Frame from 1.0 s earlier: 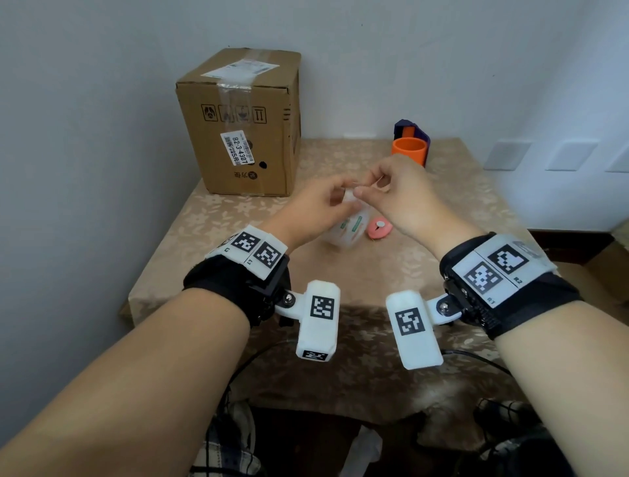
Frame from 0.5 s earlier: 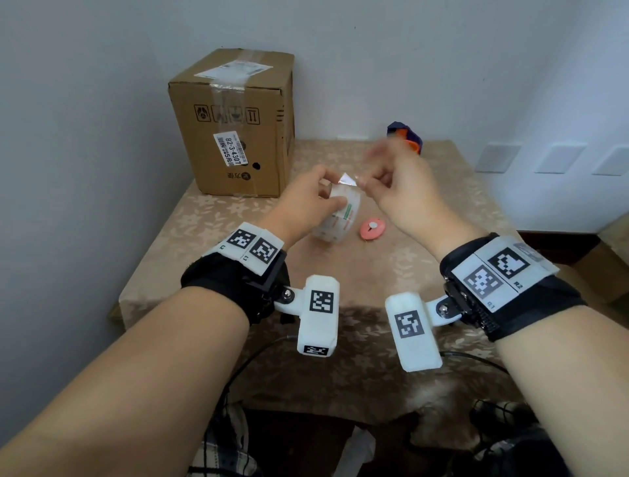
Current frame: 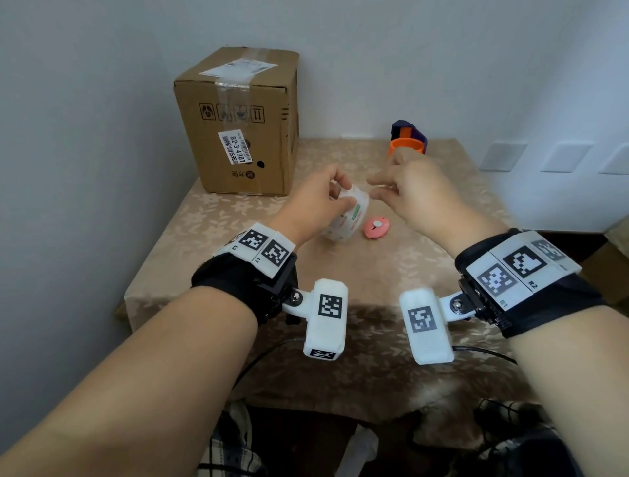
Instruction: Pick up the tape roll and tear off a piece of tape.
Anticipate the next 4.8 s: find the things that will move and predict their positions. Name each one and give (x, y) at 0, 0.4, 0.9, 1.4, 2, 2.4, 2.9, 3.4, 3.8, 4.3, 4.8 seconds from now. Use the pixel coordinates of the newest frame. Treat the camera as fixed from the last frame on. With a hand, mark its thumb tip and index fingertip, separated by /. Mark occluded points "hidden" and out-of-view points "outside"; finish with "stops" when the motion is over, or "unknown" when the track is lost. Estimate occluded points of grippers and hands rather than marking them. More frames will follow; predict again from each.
clear tape roll: (345, 214) (342, 215) (347, 216) (345, 219) (342, 218) (348, 215) (349, 217) (352, 222) (351, 211) (356, 189) (356, 175)
left hand: (355, 198)/(349, 188) (348, 197)/(349, 191) (355, 200)/(353, 194) (360, 186)/(351, 199) (356, 198)/(351, 192) (361, 199)/(355, 191) (361, 197)/(363, 198) (357, 191)/(363, 198) (364, 182)/(364, 185) (368, 178)/(356, 162) (357, 174)/(355, 170)
right hand: (372, 186)/(370, 172) (348, 181)/(357, 155) (376, 182)/(365, 160) (366, 191)/(359, 157) (372, 191)/(356, 184) (372, 187)/(358, 177) (367, 191)/(372, 192) (377, 178)/(364, 178) (373, 177)/(369, 168) (371, 165)/(365, 159) (374, 161)/(375, 154)

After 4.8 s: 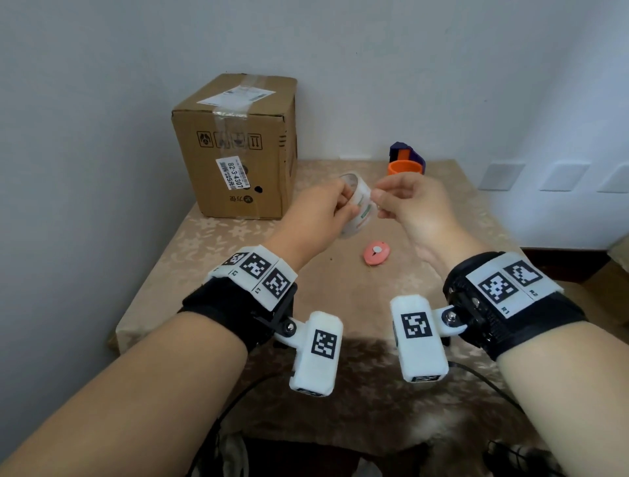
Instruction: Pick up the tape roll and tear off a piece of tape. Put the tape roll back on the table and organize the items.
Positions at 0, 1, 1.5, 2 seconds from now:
clear tape roll: (355, 204) (337, 181) (338, 180) (337, 173)
small pink oval cutter: (376, 253) (376, 253) (383, 195) (373, 188)
left hand: (356, 203)/(353, 198) (338, 182)/(343, 184) (325, 182)/(329, 178) (331, 174)/(337, 180)
right hand: (373, 190)/(374, 183) (373, 242)/(367, 230) (386, 196)/(388, 191) (366, 190)/(377, 197)

